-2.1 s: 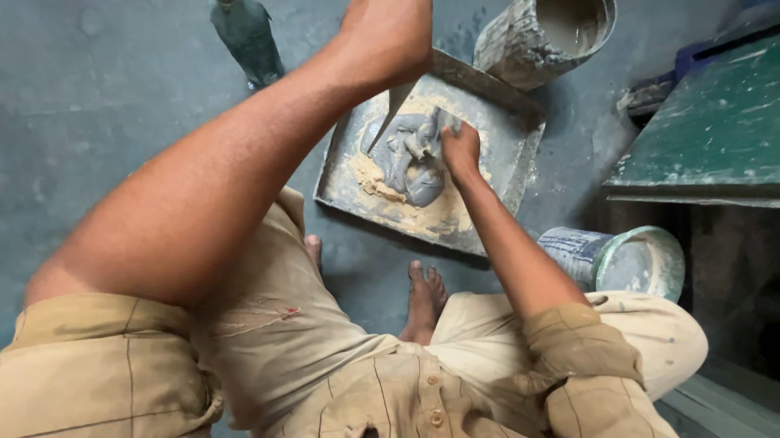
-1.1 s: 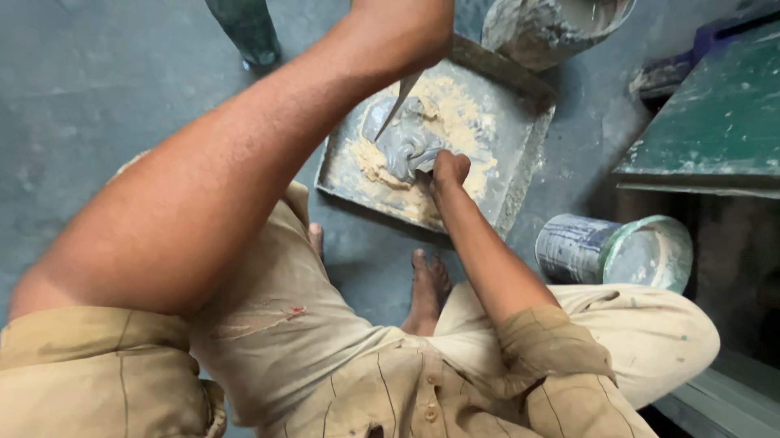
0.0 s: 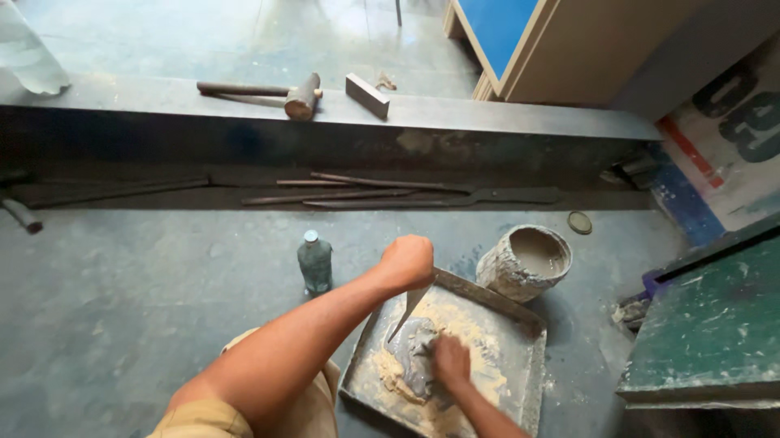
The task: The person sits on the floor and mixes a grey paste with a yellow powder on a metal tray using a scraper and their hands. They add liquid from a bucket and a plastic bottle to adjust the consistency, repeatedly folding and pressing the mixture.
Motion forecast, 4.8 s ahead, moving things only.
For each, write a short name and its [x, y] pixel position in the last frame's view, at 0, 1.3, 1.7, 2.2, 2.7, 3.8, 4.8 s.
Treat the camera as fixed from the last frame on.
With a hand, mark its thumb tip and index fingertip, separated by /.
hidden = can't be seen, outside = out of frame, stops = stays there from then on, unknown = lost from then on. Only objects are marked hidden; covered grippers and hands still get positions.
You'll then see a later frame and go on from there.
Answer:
wide T-shaped metal scraper: [413, 299] [417, 300] [415, 299] [414, 296] [413, 302] [409, 292] [407, 282]
small flat scraper blade: [429, 348] [426, 359] [426, 332] [458, 363] [421, 371] [430, 356] [426, 359]
left hand: [421, 269]/[418, 265] [421, 271]/[417, 266] [419, 270]/[417, 264] [422, 264]/[422, 260] [429, 265]/[430, 259] [421, 257]/[418, 254] [424, 249]/[422, 246]
right hand: [434, 353]/[433, 349] [426, 358]/[428, 357] [432, 334]/[428, 332] [458, 359]/[464, 364] [436, 349]/[432, 354] [430, 351]/[430, 349] [424, 357]/[423, 354]

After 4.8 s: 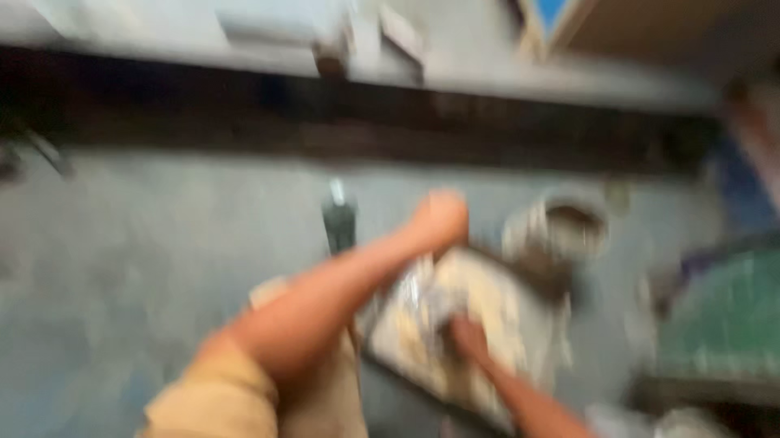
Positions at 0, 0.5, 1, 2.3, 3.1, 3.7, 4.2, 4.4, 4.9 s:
small flat scraper blade: [446, 328] [418, 316] hidden [487, 318] [460, 315] [441, 313] [431, 313] [438, 308] [462, 302]
left hand: [456, 224]/[453, 220] [476, 211]/[476, 208] unknown
right hand: [445, 326]/[444, 323] [421, 320]/[415, 315] [418, 300]/[412, 282] [488, 330]/[484, 315] [463, 315]/[460, 311] [452, 300]/[444, 302] [451, 309]/[449, 304] [434, 324]/[434, 314] [463, 306]/[464, 306]

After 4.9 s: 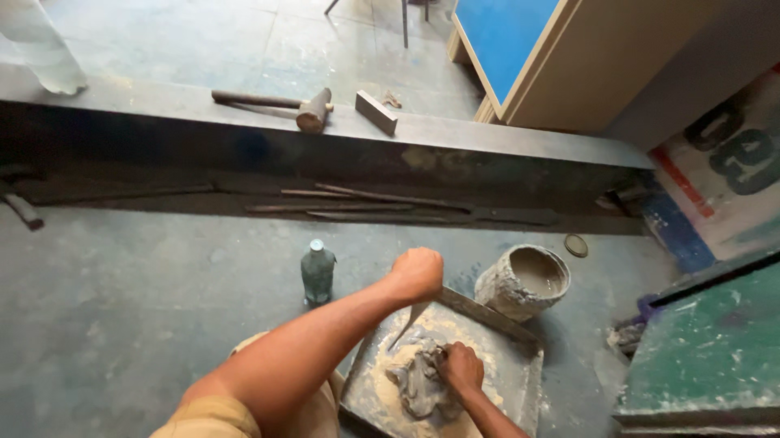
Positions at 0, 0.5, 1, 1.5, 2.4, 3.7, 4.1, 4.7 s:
wide T-shaped metal scraper: [417, 311] [411, 310] [406, 319] [399, 331] [412, 311] hidden hidden hidden
small flat scraper blade: [441, 356] [436, 378] [422, 385] [413, 366] [448, 352] [459, 382] [416, 378] [416, 369]
right hand: [442, 360]/[443, 361] [435, 387]/[435, 382] [422, 389]/[420, 384] [410, 368]/[412, 360] [446, 349]/[447, 352] [460, 381]/[453, 382] [416, 391]/[410, 383] [417, 381]/[414, 376]

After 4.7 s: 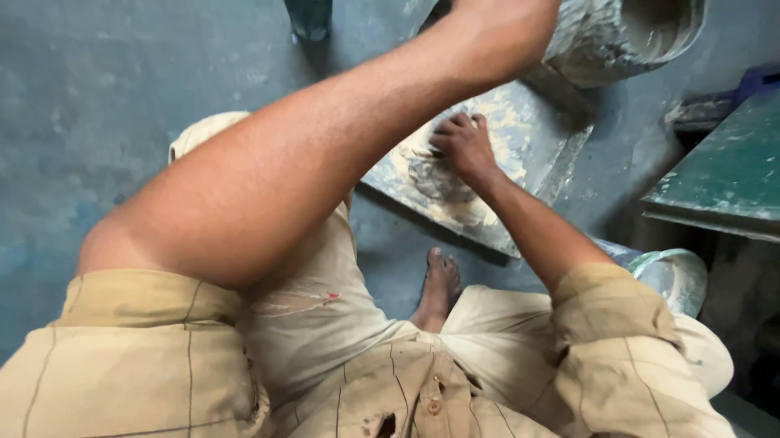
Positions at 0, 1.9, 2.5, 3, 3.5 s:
small flat scraper blade: [436, 137] [426, 144] [516, 178] [458, 151] [418, 163]
right hand: [435, 151]/[433, 145] [431, 157]/[421, 147] [511, 184]/[510, 182] [472, 133]/[469, 142] [435, 152]/[433, 148]

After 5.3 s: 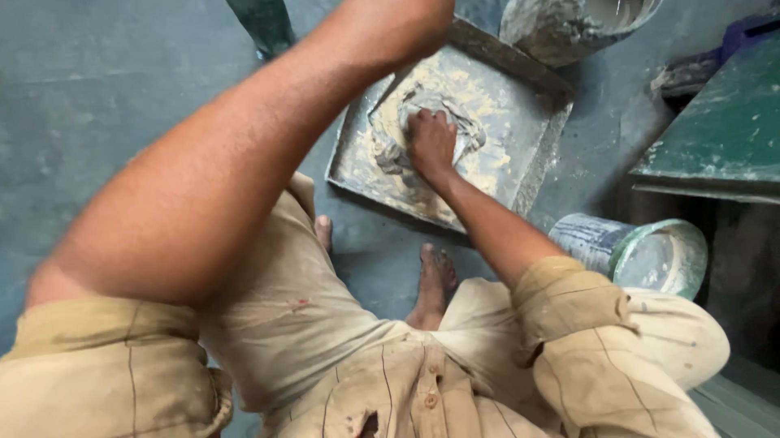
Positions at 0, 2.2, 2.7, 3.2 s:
wide T-shaped metal scraper: [397, 78] hidden hidden [387, 91]
small flat scraper blade: [414, 116] [433, 143] [390, 129] [463, 142]
right hand: [414, 123]/[411, 121] [441, 166]/[431, 158] [401, 129]/[403, 128] [476, 133]/[461, 134]

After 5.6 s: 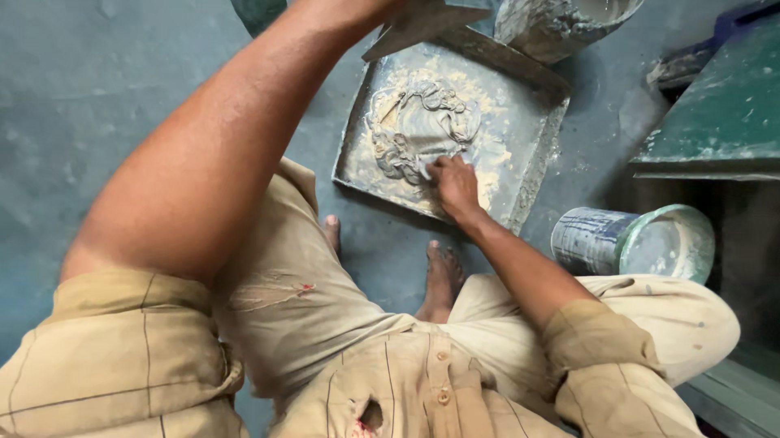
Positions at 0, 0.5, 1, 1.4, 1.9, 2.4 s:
small flat scraper blade: [430, 167] [428, 191] [408, 197] stops
green plastic bottle: [257, 13] [257, 13] [257, 13] [262, 1] [456, 46] [547, 173]
right hand: [440, 169]/[432, 160] [416, 201]/[417, 175] [298, 80]/outside [249, 18]/outside [445, 52]/[448, 25] [519, 167]/[530, 150]

